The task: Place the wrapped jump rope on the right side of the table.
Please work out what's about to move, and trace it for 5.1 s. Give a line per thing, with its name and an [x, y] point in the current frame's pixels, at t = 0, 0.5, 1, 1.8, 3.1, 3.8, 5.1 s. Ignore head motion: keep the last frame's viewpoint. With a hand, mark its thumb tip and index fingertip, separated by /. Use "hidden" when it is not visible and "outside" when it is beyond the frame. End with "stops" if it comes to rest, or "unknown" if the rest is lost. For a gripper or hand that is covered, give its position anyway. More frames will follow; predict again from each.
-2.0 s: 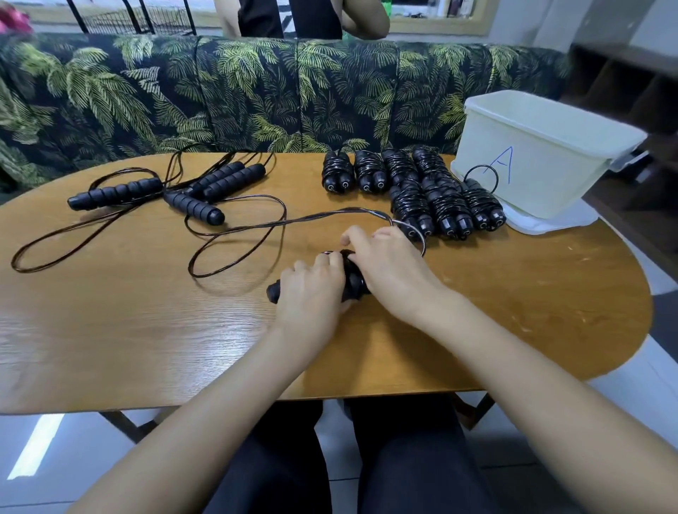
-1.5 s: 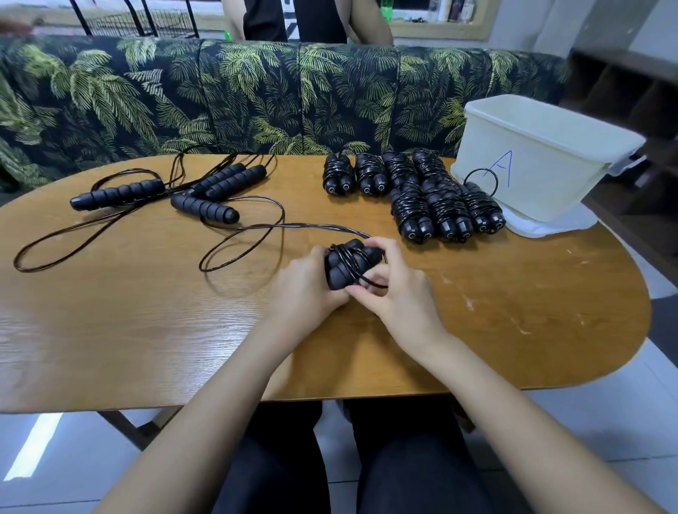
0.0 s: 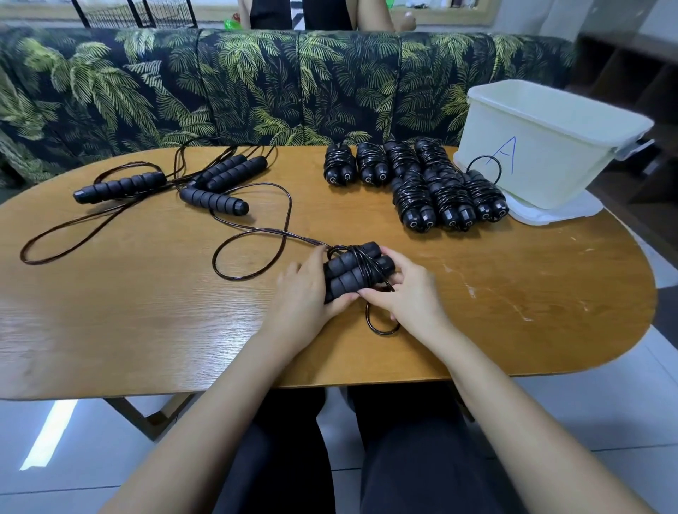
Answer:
black jump rope with foam handles: [354, 271] [346, 211] [336, 200] [388, 301] [319, 206] [355, 216] [342, 224]
left hand: [356, 293]/[324, 247] [352, 226]/[338, 227] [332, 205]/[333, 227] [377, 324]/[363, 298] [316, 223]/[309, 237] [347, 249]/[352, 224] [351, 248]/[308, 224]
right hand: [360, 291]/[379, 242] [360, 244]/[358, 236] [346, 270]/[365, 288] [388, 250]/[386, 263] [336, 269]/[335, 253] [376, 265]/[371, 282] [368, 241]/[360, 162]

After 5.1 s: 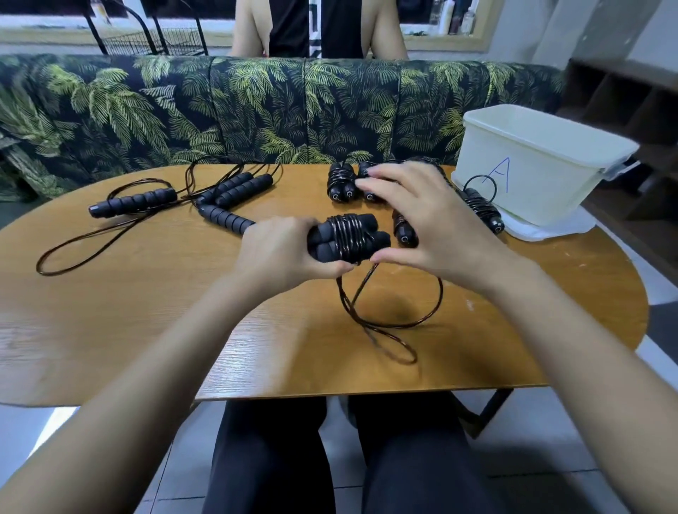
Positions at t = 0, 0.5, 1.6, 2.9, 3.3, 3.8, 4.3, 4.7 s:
black jump rope with foam handles: [345, 240] [364, 175] [411, 193] [355, 305] [375, 238] [370, 242] [357, 283] [368, 220]
left hand: [353, 262]/[313, 240] [372, 199]/[352, 143] [312, 260]/[317, 252] [341, 265]/[343, 263] [363, 230]/[361, 224] [354, 283]/[358, 283] [341, 248]/[335, 247] [349, 226]/[346, 219]
right hand: [370, 255]/[362, 182] [365, 207]/[350, 140] [416, 221]/[424, 170] [373, 328]/[353, 269] [366, 262]/[390, 217] [382, 279]/[374, 226] [363, 307]/[365, 249] [360, 245]/[390, 204]

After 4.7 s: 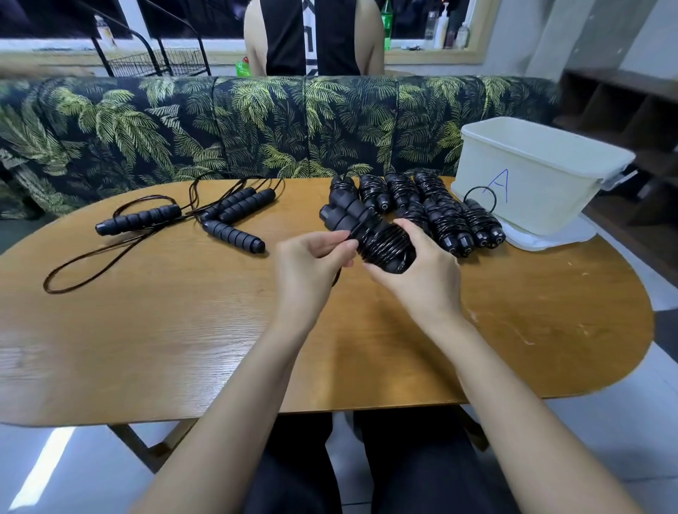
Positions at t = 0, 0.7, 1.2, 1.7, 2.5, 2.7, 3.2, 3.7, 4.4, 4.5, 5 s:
black jump rope with foam handles: [371, 235] [364, 266] [351, 277] [365, 272] [357, 292] [359, 301] [363, 318] [364, 324] [364, 296] [365, 300] [365, 318]
left hand: [353, 242]/[350, 235] [347, 247]/[337, 252] [334, 239]/[317, 258] [341, 252]/[334, 267] [325, 265]/[327, 263] [326, 278]/[328, 276] [318, 300]/[328, 296] [319, 311]/[333, 307] [334, 262]/[341, 254] [332, 268]/[336, 261] [319, 301]/[328, 297]
right hand: [364, 260]/[392, 219] [374, 281]/[353, 283] [369, 261]/[364, 268] [368, 312]/[371, 241] [388, 321]/[365, 266] [396, 324]/[366, 276] [392, 333]/[365, 287] [382, 337]/[365, 288] [364, 334]/[371, 262] [365, 338]/[372, 266] [382, 348]/[367, 281]

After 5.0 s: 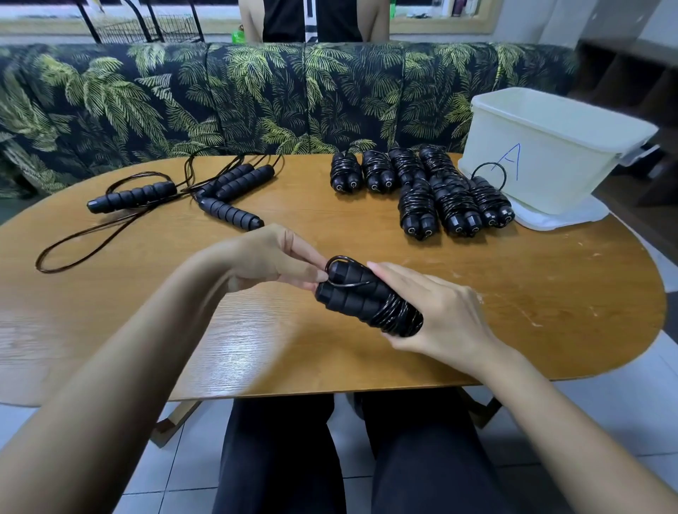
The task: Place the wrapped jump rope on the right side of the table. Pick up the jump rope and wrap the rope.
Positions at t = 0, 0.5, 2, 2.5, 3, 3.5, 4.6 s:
black jump rope with foam handles: [369, 299] [366, 306] [384, 267] [404, 272] [381, 228] [384, 217] [377, 194]
left hand: [321, 281]/[330, 277] [326, 299]/[330, 291] [331, 245]/[348, 251] [396, 303]/[369, 252] [378, 239]/[398, 251] [392, 242]/[379, 241] [371, 222]/[360, 213]
right hand: [386, 329]/[371, 260] [384, 329]/[369, 262] [429, 235]/[413, 246] [425, 222]/[419, 247] [399, 203]/[406, 195] [397, 256]/[390, 253] [381, 198]/[397, 202]

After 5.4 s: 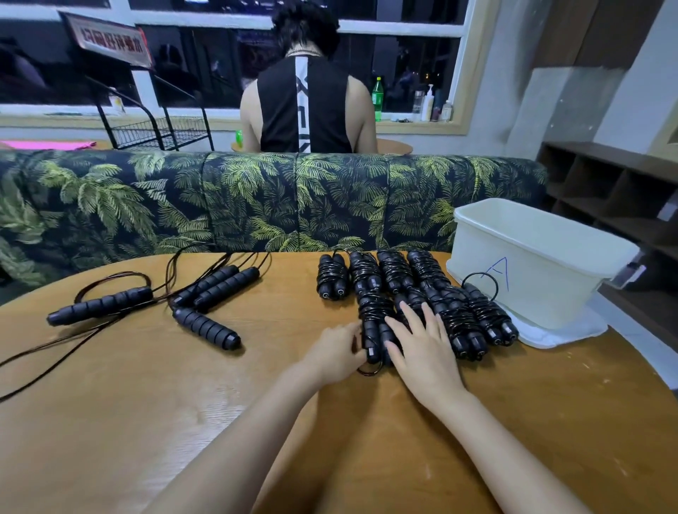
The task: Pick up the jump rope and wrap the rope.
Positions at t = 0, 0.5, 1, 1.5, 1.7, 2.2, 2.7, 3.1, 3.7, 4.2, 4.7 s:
black jump rope with foam handles: [148, 304] [168, 316] [159, 321] [160, 347] [183, 393] [238, 441] [254, 452] [290, 433] [288, 441] [295, 361] [319, 471]
left hand: [364, 347]/[361, 313] [186, 335]/[201, 304] [128, 303]/[139, 283] [114, 345]/[113, 360] [140, 399]/[147, 409] [203, 450]/[212, 445] [274, 494]/[248, 452] [284, 480]/[293, 403] [303, 497]/[279, 433] [314, 415]/[295, 374] outside/[320, 450]
right hand: [384, 339]/[387, 318] [214, 342]/[221, 311] [193, 347]/[191, 324] [168, 346]/[173, 327] [161, 372]/[166, 364] [221, 485]/[230, 433] [308, 464]/[310, 389] [301, 481]/[296, 405] [342, 458]/[338, 423] [348, 416]/[334, 444] [337, 387]/[345, 396]

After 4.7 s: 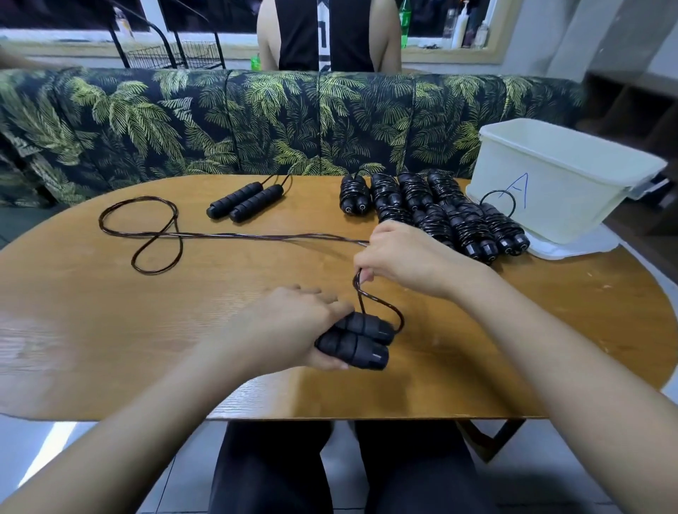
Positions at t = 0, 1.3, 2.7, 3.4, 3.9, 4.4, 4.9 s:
black jump rope with foam handles: [344, 337] [314, 284] [322, 279] [338, 292] [349, 320] [331, 280] [341, 288]
left hand: [353, 360]/[349, 310] [313, 325]/[299, 291] [321, 300]/[303, 273] [345, 328]/[335, 280] [335, 362]/[336, 299] [339, 302]/[315, 264] [353, 303]/[330, 260]
right hand: [362, 267]/[369, 275] [331, 263]/[341, 279] [329, 287]/[340, 302] [360, 304]/[358, 328] [366, 297]/[368, 310] [344, 249]/[351, 263] [357, 301]/[357, 329]

